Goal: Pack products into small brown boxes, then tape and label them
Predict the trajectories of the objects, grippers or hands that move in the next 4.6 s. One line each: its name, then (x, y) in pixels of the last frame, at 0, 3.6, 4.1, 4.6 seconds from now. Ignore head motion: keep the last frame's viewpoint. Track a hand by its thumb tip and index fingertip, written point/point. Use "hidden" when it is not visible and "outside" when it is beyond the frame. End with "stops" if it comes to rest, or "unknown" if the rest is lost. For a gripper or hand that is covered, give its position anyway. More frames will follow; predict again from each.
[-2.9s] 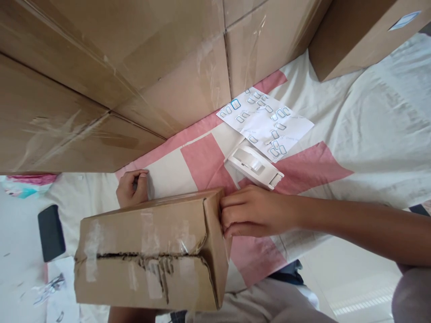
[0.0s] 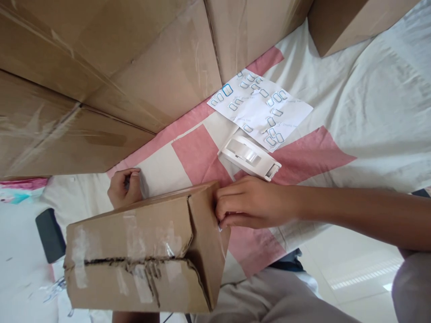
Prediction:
left hand: (135, 174)/(138, 170) (137, 179)/(146, 178) (134, 179)/(143, 180) (32, 204)/(41, 195)

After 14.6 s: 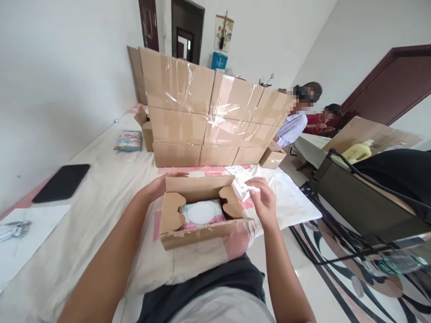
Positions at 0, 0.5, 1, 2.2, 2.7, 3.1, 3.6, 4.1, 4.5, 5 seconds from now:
small brown box with tape patches: (203, 213) (205, 213) (203, 219) hidden (209, 188) (214, 188) (216, 185) (211, 180) stops
pink wet wipes pack: (202, 214) (211, 210) hidden hidden hidden hidden hidden hidden hidden hidden
right hand: (249, 189)/(244, 186) (249, 221)/(234, 194) (235, 210)/(238, 188) (249, 182)/(247, 190) (246, 183)/(249, 192) (248, 189)/(248, 190) (245, 186)/(247, 189) (245, 185)/(252, 189) (245, 186)/(255, 191) (247, 190)/(256, 193)

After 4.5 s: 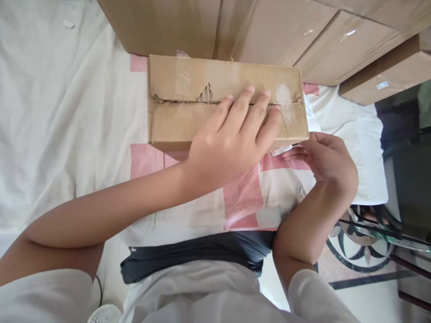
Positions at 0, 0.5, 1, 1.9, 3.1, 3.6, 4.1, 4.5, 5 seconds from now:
small brown box with tape patches: (226, 103) (225, 102) (225, 106) (223, 105) (220, 103) (219, 102) (218, 104) (216, 106) (214, 107)
white tape dispenser: (283, 149) (284, 149) (282, 152) (282, 152) (284, 156) stops
left hand: (279, 146)/(276, 114) (279, 140)/(276, 119) (278, 144)/(275, 115) (283, 144)/(274, 123) (279, 145)/(275, 121) (266, 119)/(272, 121) (270, 137)/(278, 127) (260, 138)/(279, 125) (259, 131)/(277, 126)
right hand: (295, 138)/(310, 153) (295, 148)/(312, 159) (295, 151)/(305, 165) (293, 152)/(309, 165) (299, 153)/(315, 173) (290, 156)/(304, 171) (290, 157)/(302, 173) (294, 160)/(301, 175) (292, 165)/(301, 178)

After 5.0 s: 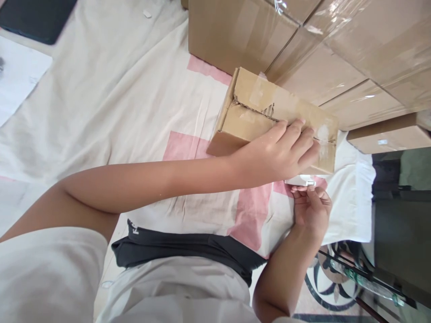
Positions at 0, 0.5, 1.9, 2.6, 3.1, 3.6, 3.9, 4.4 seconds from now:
small brown box with tape patches: (275, 124) (270, 124) hidden (320, 144) (330, 148) (339, 139) (343, 133) (345, 135)
strip of clear tape: hidden hidden (360, 210) (262, 82) (241, 87) (260, 75) (267, 68) (264, 87)
right hand: (306, 187)/(310, 201) (307, 188)/(310, 205) (307, 175)/(297, 196) (250, 130)/(259, 105) (249, 128)/(261, 104) (248, 127)/(261, 102) (248, 127)/(261, 100) (246, 128)/(258, 104)

